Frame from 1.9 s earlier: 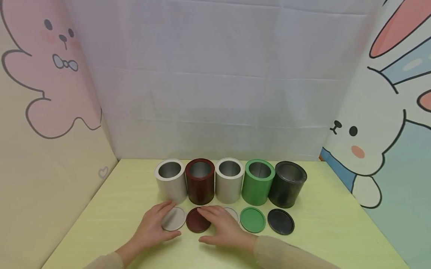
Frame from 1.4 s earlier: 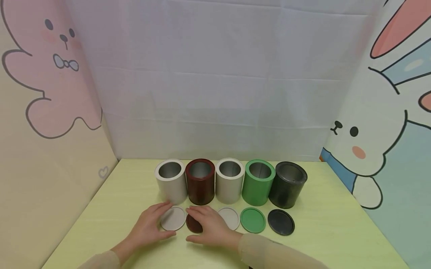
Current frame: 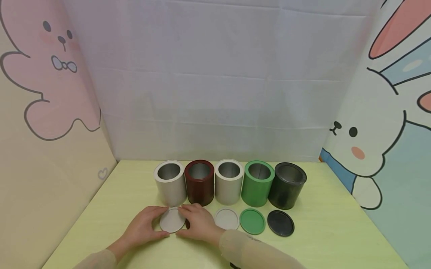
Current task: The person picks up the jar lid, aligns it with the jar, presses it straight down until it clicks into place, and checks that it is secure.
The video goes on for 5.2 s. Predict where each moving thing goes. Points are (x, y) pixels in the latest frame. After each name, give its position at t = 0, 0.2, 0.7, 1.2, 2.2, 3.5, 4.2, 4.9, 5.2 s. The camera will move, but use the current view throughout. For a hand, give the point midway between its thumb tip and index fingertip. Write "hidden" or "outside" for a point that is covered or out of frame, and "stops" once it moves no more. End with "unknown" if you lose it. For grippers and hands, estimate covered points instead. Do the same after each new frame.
white round jar lid: (172, 220) (173, 220) (172, 220) (171, 220) (172, 214) (175, 202) (176, 193) (173, 183) (171, 180)
left hand: (167, 221) (167, 221) (167, 222) (166, 222) (165, 218) (168, 206) (170, 196) (165, 187) (163, 183)
right hand: (176, 221) (176, 221) (177, 221) (176, 221) (178, 215) (181, 204) (181, 194) (178, 184) (177, 180)

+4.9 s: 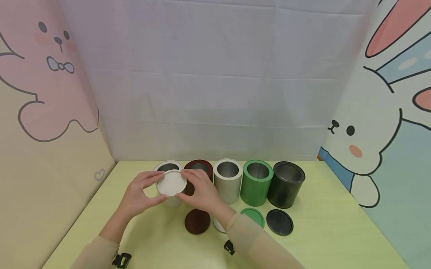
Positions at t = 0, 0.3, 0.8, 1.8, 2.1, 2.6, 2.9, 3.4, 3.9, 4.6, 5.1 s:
white round jar lid: (172, 183) (170, 180) (168, 174) stops
left hand: (163, 187) (162, 183) (161, 177) (160, 172) (159, 172) (160, 173) (159, 174) (158, 173) (159, 172) (160, 175) (160, 176)
right hand: (177, 184) (176, 180) (174, 174) (171, 171) (171, 172) stops

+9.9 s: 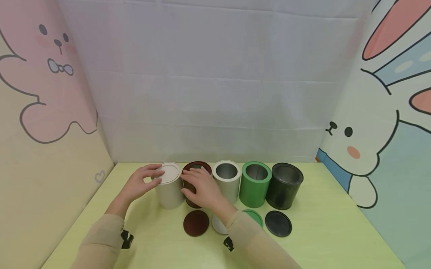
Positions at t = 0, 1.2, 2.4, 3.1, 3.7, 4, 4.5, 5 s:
left hand: (161, 177) (166, 191) (189, 217) (192, 222) stops
right hand: (180, 183) (208, 202) (209, 217) (205, 222) (203, 224) stops

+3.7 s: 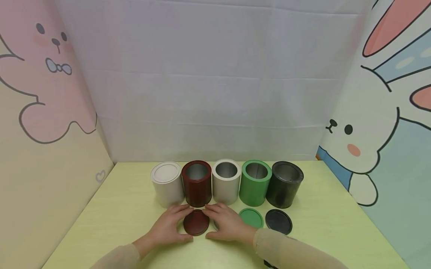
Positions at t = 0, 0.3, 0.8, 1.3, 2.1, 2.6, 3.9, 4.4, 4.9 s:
dark red round jar lid: (197, 223) (197, 223) (196, 223) (197, 224) (200, 219) (202, 213) (201, 195) (200, 184) (199, 178)
left hand: (192, 223) (192, 224) (192, 225) (192, 224) (195, 220) (197, 214) (195, 197) (194, 185) (193, 180)
right hand: (203, 223) (202, 223) (201, 223) (202, 224) (206, 218) (208, 213) (207, 195) (207, 184) (206, 177)

